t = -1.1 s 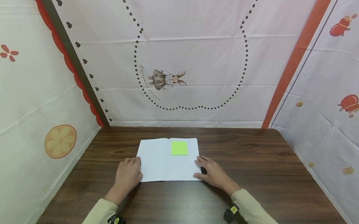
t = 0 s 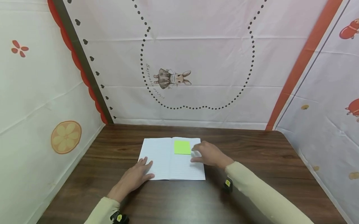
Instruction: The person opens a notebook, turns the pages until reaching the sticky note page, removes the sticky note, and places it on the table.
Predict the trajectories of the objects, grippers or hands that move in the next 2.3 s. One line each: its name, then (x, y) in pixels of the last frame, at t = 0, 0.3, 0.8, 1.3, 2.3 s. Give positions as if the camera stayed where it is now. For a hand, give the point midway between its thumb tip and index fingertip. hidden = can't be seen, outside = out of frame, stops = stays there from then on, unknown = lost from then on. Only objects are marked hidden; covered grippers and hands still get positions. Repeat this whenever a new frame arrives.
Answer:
green sticky note: (182, 147) (182, 147) (179, 146) (180, 144) (212, 148)
right hand: (190, 158) (180, 154) (180, 151) (182, 148) (213, 149)

